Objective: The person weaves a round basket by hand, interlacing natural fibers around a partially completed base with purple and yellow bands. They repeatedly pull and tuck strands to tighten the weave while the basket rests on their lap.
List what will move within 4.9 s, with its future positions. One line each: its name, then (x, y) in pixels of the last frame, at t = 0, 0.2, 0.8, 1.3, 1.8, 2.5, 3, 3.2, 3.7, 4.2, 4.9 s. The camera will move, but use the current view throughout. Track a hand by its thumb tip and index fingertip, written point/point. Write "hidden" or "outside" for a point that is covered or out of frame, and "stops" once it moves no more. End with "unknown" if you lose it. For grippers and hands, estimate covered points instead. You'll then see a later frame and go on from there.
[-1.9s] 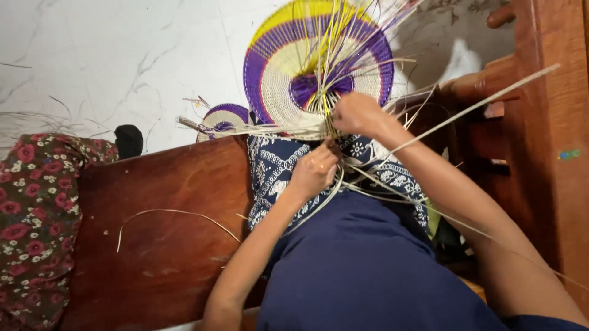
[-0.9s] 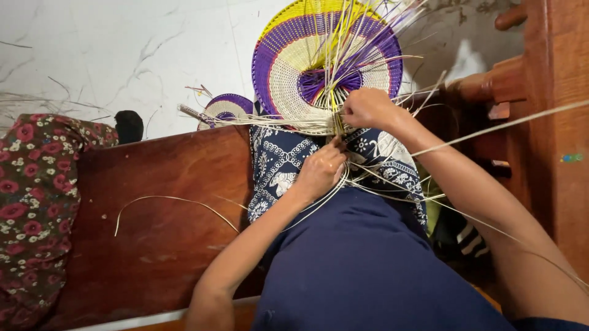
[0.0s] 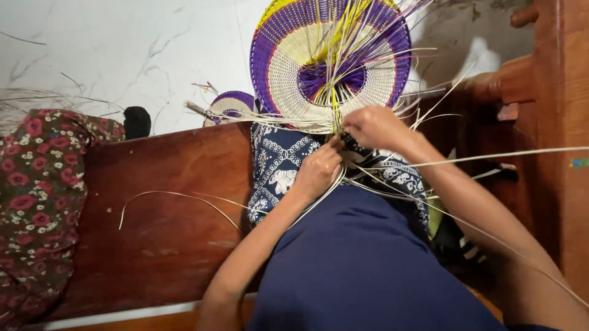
left hand: (343, 162)/(341, 161) (339, 160)/(338, 161) (342, 158)/(339, 162) (348, 158)/(347, 159) (347, 160)/(348, 155) (343, 159)/(350, 150) (345, 154)/(346, 152) (340, 159)/(342, 158) (345, 161)/(351, 155) (328, 109)/(318, 113) (330, 120)/(317, 116)
right hand: (349, 134)/(347, 130) (348, 144)/(346, 140) (341, 124)/(345, 120) (339, 121)/(348, 117) (352, 115)/(355, 108) (359, 87)/(367, 86) (335, 110)/(341, 98) (341, 125)/(349, 111) (337, 120)/(349, 118) (333, 137)/(345, 135) (329, 135)/(340, 133)

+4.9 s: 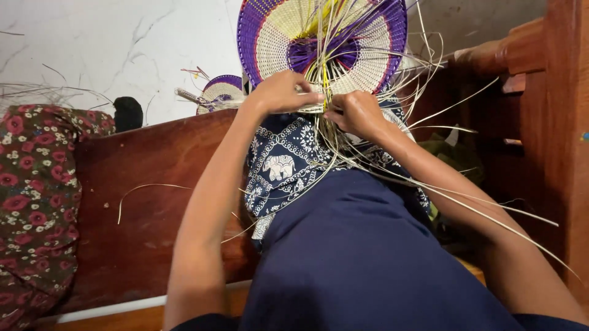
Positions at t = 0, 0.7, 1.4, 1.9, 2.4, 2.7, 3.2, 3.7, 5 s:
left hand: (324, 101)/(311, 97) (305, 90)/(294, 94) (330, 95)/(327, 100) (335, 113)/(325, 120) (311, 83)/(305, 90) (319, 85)/(316, 92) (319, 79)/(315, 81) (315, 89)/(312, 89) (296, 107)/(294, 104)
right hand: (325, 117)/(337, 114) (325, 116)/(336, 111) (325, 116)/(336, 113) (331, 79)/(344, 85) (443, 34)/outside (322, 76)/(320, 72) outside (333, 88)/(338, 85) (336, 108)/(331, 97)

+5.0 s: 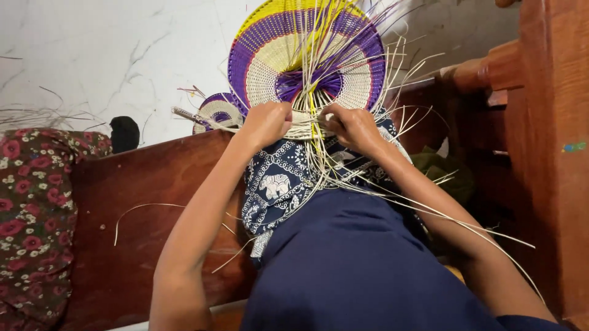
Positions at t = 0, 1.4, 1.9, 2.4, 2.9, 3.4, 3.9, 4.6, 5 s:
left hand: (289, 124)/(287, 121) (326, 109)/(331, 110) (317, 113)/(318, 110) (321, 114)/(324, 112) (311, 107)/(309, 122) (310, 113)/(311, 111) (306, 110)/(307, 114) (297, 101)/(295, 98) (300, 107)/(291, 107)
right hand: (328, 124)/(323, 115) (332, 120)/(337, 123) (315, 102)/(321, 107) (325, 80)/(328, 84) (318, 115)/(320, 114) (313, 117)/(308, 99) (587, 4)/outside (340, 141)/(343, 140) (335, 145)/(338, 143)

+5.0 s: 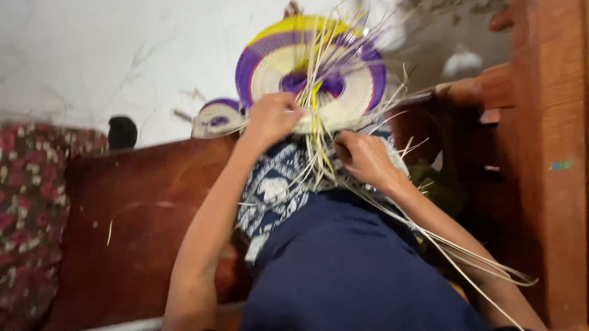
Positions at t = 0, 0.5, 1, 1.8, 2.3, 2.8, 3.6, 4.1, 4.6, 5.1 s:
round woven basket with purple and yellow bands: (310, 74) (316, 80) (298, 65) (300, 60) (308, 69) (309, 67) (314, 64) (313, 66) (312, 62) (312, 70)
left hand: (305, 111)/(296, 111) (321, 165)/(314, 163) (322, 164)/(313, 161) (300, 117)/(296, 119) (316, 138)/(310, 143) (317, 145)/(310, 146) (314, 148)/(314, 140) (315, 144)/(315, 148) (316, 148)/(317, 146) (323, 152)/(321, 146)
right hand: (337, 150)/(340, 148) (332, 159)/(335, 158) (313, 139)/(324, 142) (312, 142)/(321, 145) (327, 164)/(329, 165) (324, 134)/(331, 132) (321, 127)/(325, 122) (323, 126)/(325, 122) (279, 124)/(288, 125) (319, 140)/(312, 130)

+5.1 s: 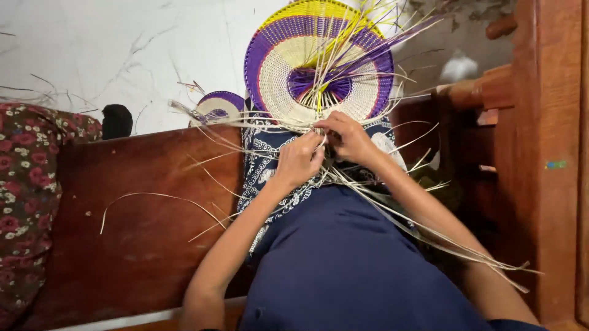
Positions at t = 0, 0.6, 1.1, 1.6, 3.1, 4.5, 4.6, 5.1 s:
left hand: (325, 150)/(323, 144) (315, 123)/(311, 124) (305, 130)/(303, 127) (332, 124)/(338, 123) (321, 110)/(321, 116) (310, 105)/(305, 101) (311, 106)/(302, 104) (333, 154)/(319, 154)
right hand: (322, 138)/(316, 127) (343, 124)/(337, 120) (348, 121)/(349, 125) (350, 121)/(339, 125) (438, 53)/(413, 56) (343, 148)/(346, 151) (345, 153)/(347, 154) (341, 174)/(338, 174)

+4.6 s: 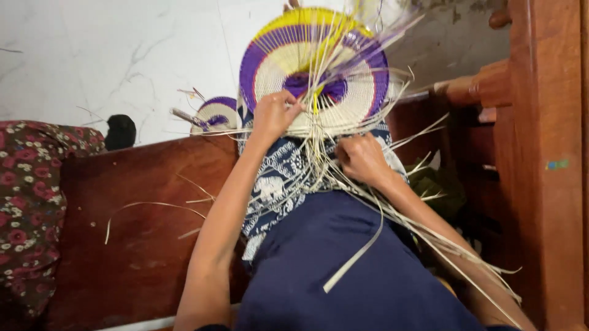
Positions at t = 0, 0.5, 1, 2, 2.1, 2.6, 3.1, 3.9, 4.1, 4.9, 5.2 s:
round woven basket with purple and yellow bands: (314, 74) (315, 73) (310, 72) (319, 51) stops
left hand: (303, 110)/(295, 108) (328, 157)/(314, 158) (321, 157)/(314, 164) (315, 132)/(309, 135) (315, 134)/(309, 135) (316, 133)/(311, 135) (316, 140)/(312, 140) (306, 115)/(297, 118) (304, 112)/(297, 114) (311, 113)/(314, 120) (327, 139)/(323, 144)
right hand: (340, 155)/(343, 156) (336, 178)/(333, 177) (320, 142)/(332, 150) (330, 122)/(331, 108) (330, 120)/(332, 114) (325, 115)/(327, 114) (313, 129)/(321, 124) (314, 132)/(317, 126) (313, 131)/(317, 125) (316, 132)/(319, 126) (338, 125)/(332, 114)

